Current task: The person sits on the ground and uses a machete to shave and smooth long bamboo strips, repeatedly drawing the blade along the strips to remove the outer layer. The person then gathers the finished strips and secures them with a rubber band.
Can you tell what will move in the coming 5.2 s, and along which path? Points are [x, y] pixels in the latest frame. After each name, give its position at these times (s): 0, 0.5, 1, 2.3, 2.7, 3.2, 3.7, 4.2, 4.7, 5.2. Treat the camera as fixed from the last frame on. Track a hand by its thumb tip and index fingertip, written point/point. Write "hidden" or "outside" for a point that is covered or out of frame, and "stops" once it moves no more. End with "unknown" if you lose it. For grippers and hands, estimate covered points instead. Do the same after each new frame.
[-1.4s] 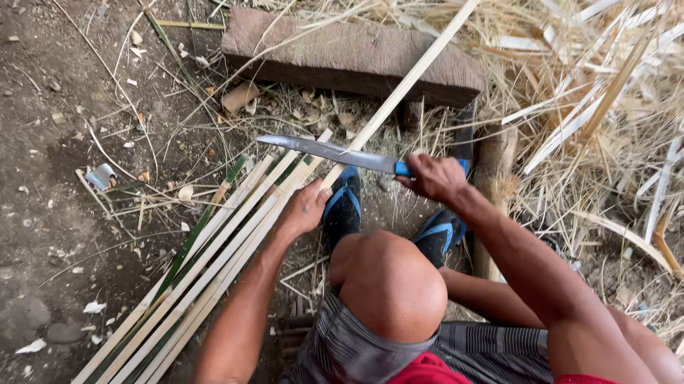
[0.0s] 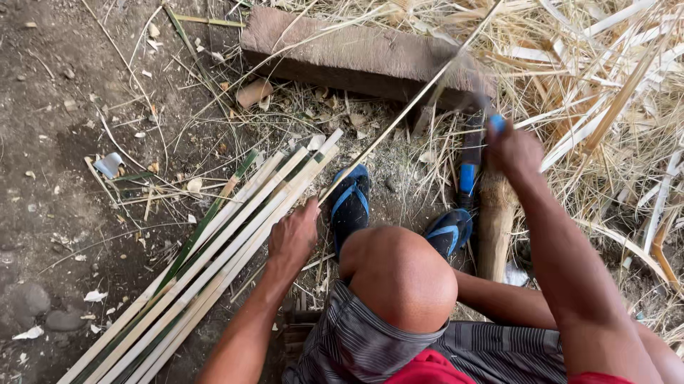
machete with blue handle: [478, 91] [501, 70] [433, 111] [350, 155] [420, 90] [442, 86] [379, 137] [390, 126] [357, 157] [480, 82]
long bamboo strip: [385, 134] [376, 144] [376, 136] [389, 134] [364, 138] [357, 148] [361, 136] [348, 163] [370, 153] [366, 156]
left hand: [313, 210]/[313, 203] [301, 219]/[299, 207] [318, 214]/[316, 205] [347, 178]/[349, 169] [326, 192]/[320, 174] [326, 196]/[318, 187] [321, 193]/[320, 180] [321, 206]/[315, 202] [335, 198]/[332, 200] [312, 218]/[311, 212]
right hand: [470, 132]/[484, 147] [496, 119]/[513, 137] [456, 147]/[469, 157] [414, 174]/[427, 172] [441, 137]/[457, 148] [459, 128]/[478, 143] [433, 164]/[448, 161] [441, 168]/[454, 170] [407, 187]/[424, 187] [473, 133]/[485, 145]

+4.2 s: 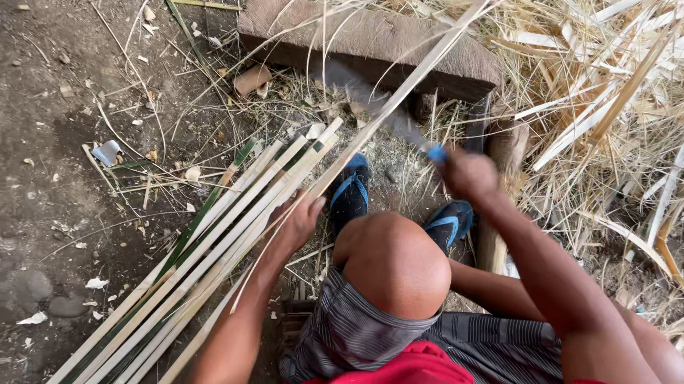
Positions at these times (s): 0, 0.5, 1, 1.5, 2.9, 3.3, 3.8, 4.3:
machete with blue handle: [390, 117] [356, 149] [481, 72] [338, 177] [438, 88] [366, 163] [342, 179] [388, 137]
long bamboo strip: [347, 155] [370, 145] [365, 148] [373, 139] [380, 141] [386, 136] [382, 144] [373, 150]
left hand: [320, 198]/[314, 194] [334, 191]/[331, 193] [312, 210]/[310, 205] [316, 199]/[315, 191] [327, 200]/[325, 184] [341, 191]/[337, 185] [332, 197]/[329, 204] [335, 199]/[328, 183]
right hand: [441, 160]/[455, 162] [407, 179]/[424, 179] [473, 124]/[486, 137] [409, 180]/[425, 178] [459, 143]/[474, 150] [434, 178]/[445, 178] [416, 191]/[430, 191] [429, 179]/[445, 184]

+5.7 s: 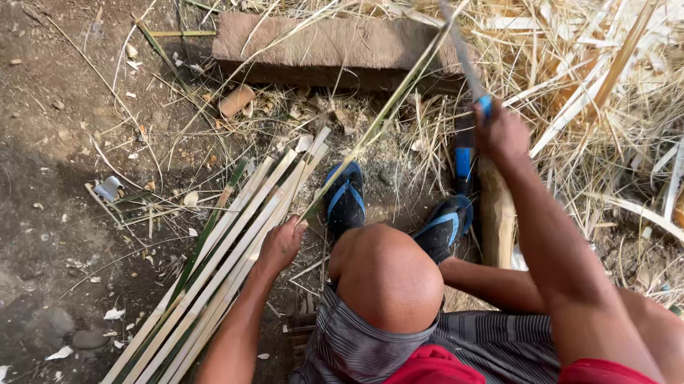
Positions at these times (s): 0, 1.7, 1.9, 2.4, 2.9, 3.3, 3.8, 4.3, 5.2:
machete with blue handle: [465, 62] [470, 61] [391, 96] [403, 90] [448, 70] [423, 78] [411, 86] [472, 47] [324, 177]
long bamboo strip: [353, 155] [337, 154] [337, 146] [347, 151] [352, 158] [350, 157] [353, 159] [350, 153] [349, 152]
left hand: [309, 213]/[303, 215] [294, 216]/[292, 214] [305, 203]/[298, 195] [312, 202]/[305, 195] [320, 205]/[319, 189] [313, 218]/[307, 209] [333, 199]/[324, 177] [313, 209]/[308, 208] [323, 197]/[315, 187]
right hand: [459, 115]/[477, 124] [474, 94]/[485, 103] [437, 144]/[450, 139] [429, 130]/[448, 130] [464, 120]/[480, 133] [441, 136]/[455, 137] [440, 131]/[458, 134] [471, 96]/[483, 109] [372, 200]/[390, 192]

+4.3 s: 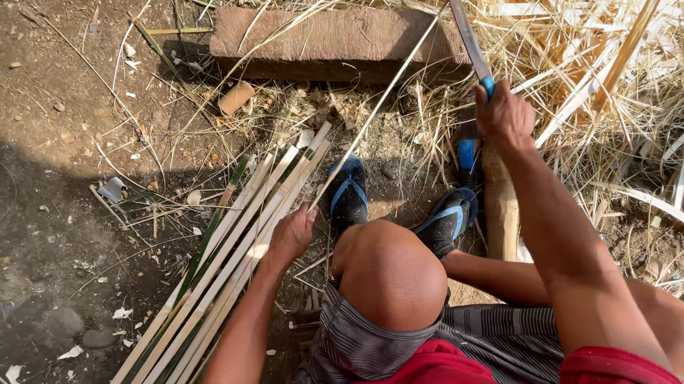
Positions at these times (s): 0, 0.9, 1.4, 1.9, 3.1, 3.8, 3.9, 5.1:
machete with blue handle: [470, 43] [323, 176] [352, 126] [419, 87] [419, 79] [393, 80] [379, 99] [375, 114]
long bamboo strip: [349, 151] [348, 151] [343, 152] [343, 148] [342, 152] [355, 132] [356, 132] [338, 168]
left hand: [312, 208]/[308, 207] [323, 196]/[315, 186] [317, 201]/[311, 191] [320, 192]/[313, 175] [315, 194]/[307, 191] [347, 145]/[345, 148] [352, 144]/[352, 146] [312, 206]/[308, 199]
right hand: [470, 92]/[482, 106] [371, 198]/[389, 190] [401, 169]/[419, 174] [432, 147]/[449, 150] [425, 142]/[443, 144] [411, 147]/[431, 142] [400, 160]/[419, 151] [413, 154]/[431, 156]

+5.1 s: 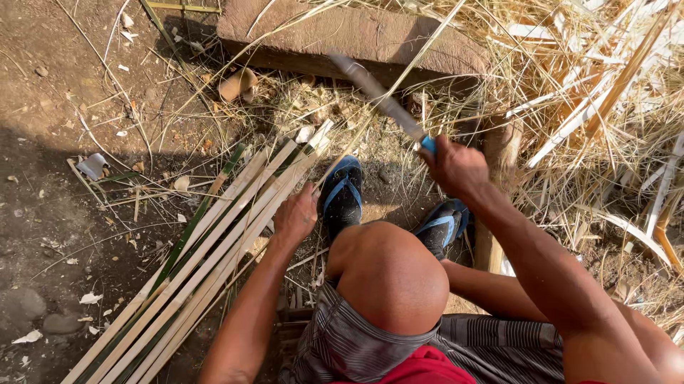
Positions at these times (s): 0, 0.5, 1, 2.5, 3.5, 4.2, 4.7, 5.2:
machete with blue handle: [387, 105] [356, 140] [343, 150] [445, 71] [447, 69] [406, 94] [462, 69] [376, 143]
long bamboo strip: [342, 157] [328, 158] [326, 164] [332, 179] [319, 185] stops
left hand: [311, 193]/[308, 185] [317, 178]/[311, 180] [316, 185]/[311, 183] [315, 202]/[317, 210] [320, 187]/[319, 204] [317, 191]/[312, 189] [325, 189]/[311, 178] [313, 194]/[305, 188]
right hand: [421, 150]/[439, 153] [411, 173]/[430, 177] [391, 181]/[412, 177] [461, 126]/[474, 136] [472, 124]/[489, 131] [439, 140]/[453, 141] [475, 124]/[488, 126] [428, 167]/[449, 167]

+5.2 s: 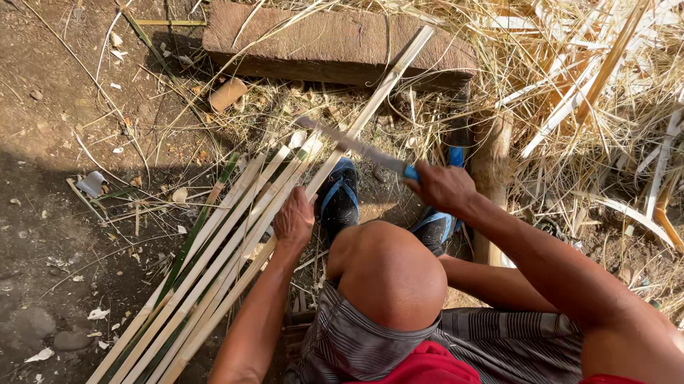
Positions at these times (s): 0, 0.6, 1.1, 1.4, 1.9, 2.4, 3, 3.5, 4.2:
machete with blue handle: [366, 150] [492, 57] [495, 41] [329, 182] [474, 50] [373, 107] [414, 82] [391, 98] [396, 110]
long bamboo strip: [310, 191] [307, 191] [307, 195] [306, 184] [296, 199] [263, 251] [263, 240] stops
long bamboo strip: hidden hidden hidden hidden hidden hidden hidden [158, 109] [222, 132]
left hand: [308, 203]/[300, 198] [303, 204]/[298, 194] [306, 202]/[301, 195] [303, 192]/[307, 192] [302, 201]/[295, 197] [296, 222]/[295, 212] [327, 152]/[312, 129] [162, 135]/[170, 140] [224, 160]/[226, 159]
right hand: [417, 170]/[437, 169] [486, 109]/[501, 115] [483, 85]/[497, 100] [387, 186]/[404, 175] [456, 110]/[469, 118] [397, 167]/[416, 167] [420, 139]/[426, 136] [408, 150]/[417, 158] [388, 182]/[396, 182]

